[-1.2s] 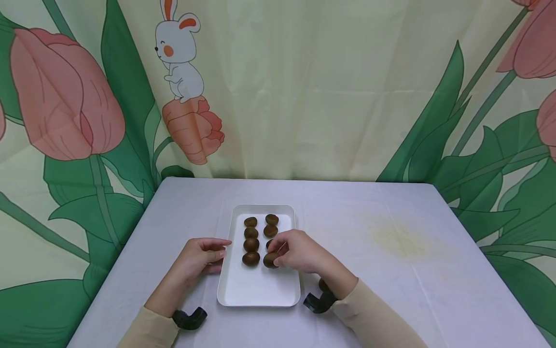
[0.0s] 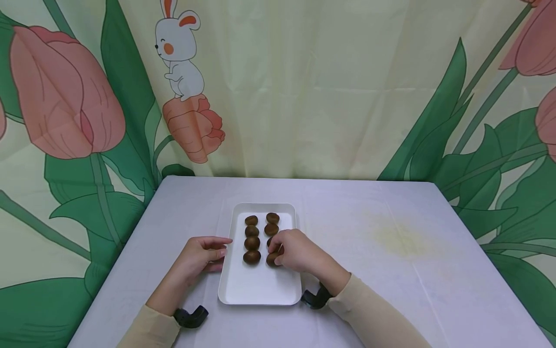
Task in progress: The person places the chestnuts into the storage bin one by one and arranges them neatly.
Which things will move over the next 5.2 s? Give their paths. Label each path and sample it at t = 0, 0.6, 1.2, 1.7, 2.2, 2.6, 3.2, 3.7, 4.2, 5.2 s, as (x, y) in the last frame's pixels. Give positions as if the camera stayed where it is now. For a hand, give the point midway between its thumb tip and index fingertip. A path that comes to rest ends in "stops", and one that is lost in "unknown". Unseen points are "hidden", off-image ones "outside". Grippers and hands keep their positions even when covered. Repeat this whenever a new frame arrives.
right hand: (276, 260) (278, 256) (277, 252) (278, 250) (287, 247) (301, 246) (323, 255) (336, 270) (347, 284) (345, 283)

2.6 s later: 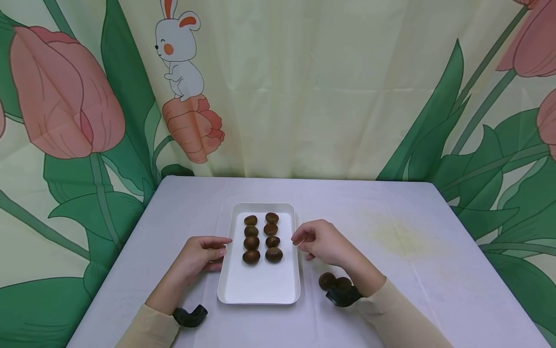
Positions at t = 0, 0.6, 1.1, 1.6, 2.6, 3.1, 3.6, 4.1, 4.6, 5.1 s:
brown chestnut: (343, 283) (343, 283) (343, 283) (343, 287) (343, 281) (343, 276) (341, 268) (334, 261) (320, 255) (304, 252)
right hand: (300, 246) (323, 255) (335, 270) (347, 284) (345, 283) (346, 278) (344, 271) (337, 263) (321, 256) (307, 254)

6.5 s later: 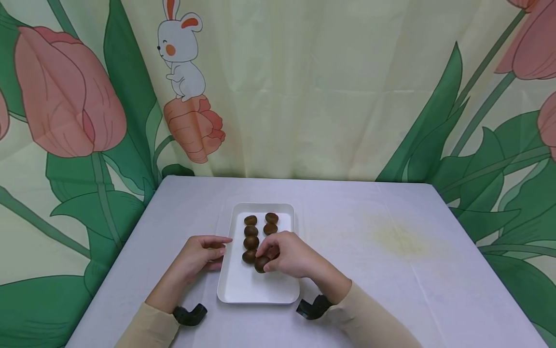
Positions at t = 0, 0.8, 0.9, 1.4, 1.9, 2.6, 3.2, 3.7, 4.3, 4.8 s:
brown chestnut: (262, 264) (252, 276) (252, 277) (251, 281) (251, 280) (247, 278) stops
right hand: (264, 267) (253, 279) (252, 280) (252, 283) (251, 281) (249, 276) (251, 272) (264, 264) (293, 253) (316, 259)

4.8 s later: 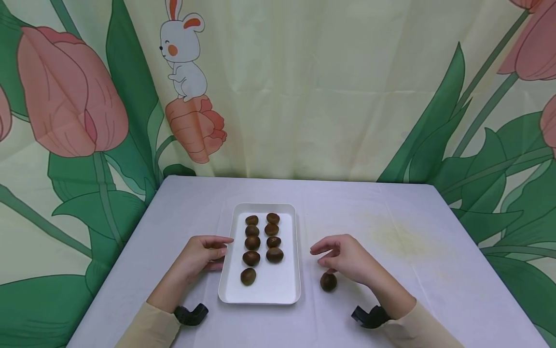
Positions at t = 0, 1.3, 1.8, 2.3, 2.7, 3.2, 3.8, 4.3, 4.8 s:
brown chestnut: (328, 281) (323, 282) (322, 277) (317, 266) (307, 260) (292, 262) (274, 270) (271, 275) (271, 275)
right hand: (318, 259) (326, 281) (326, 278) (322, 267) (312, 261) (297, 262) (277, 269) (275, 276) (273, 275)

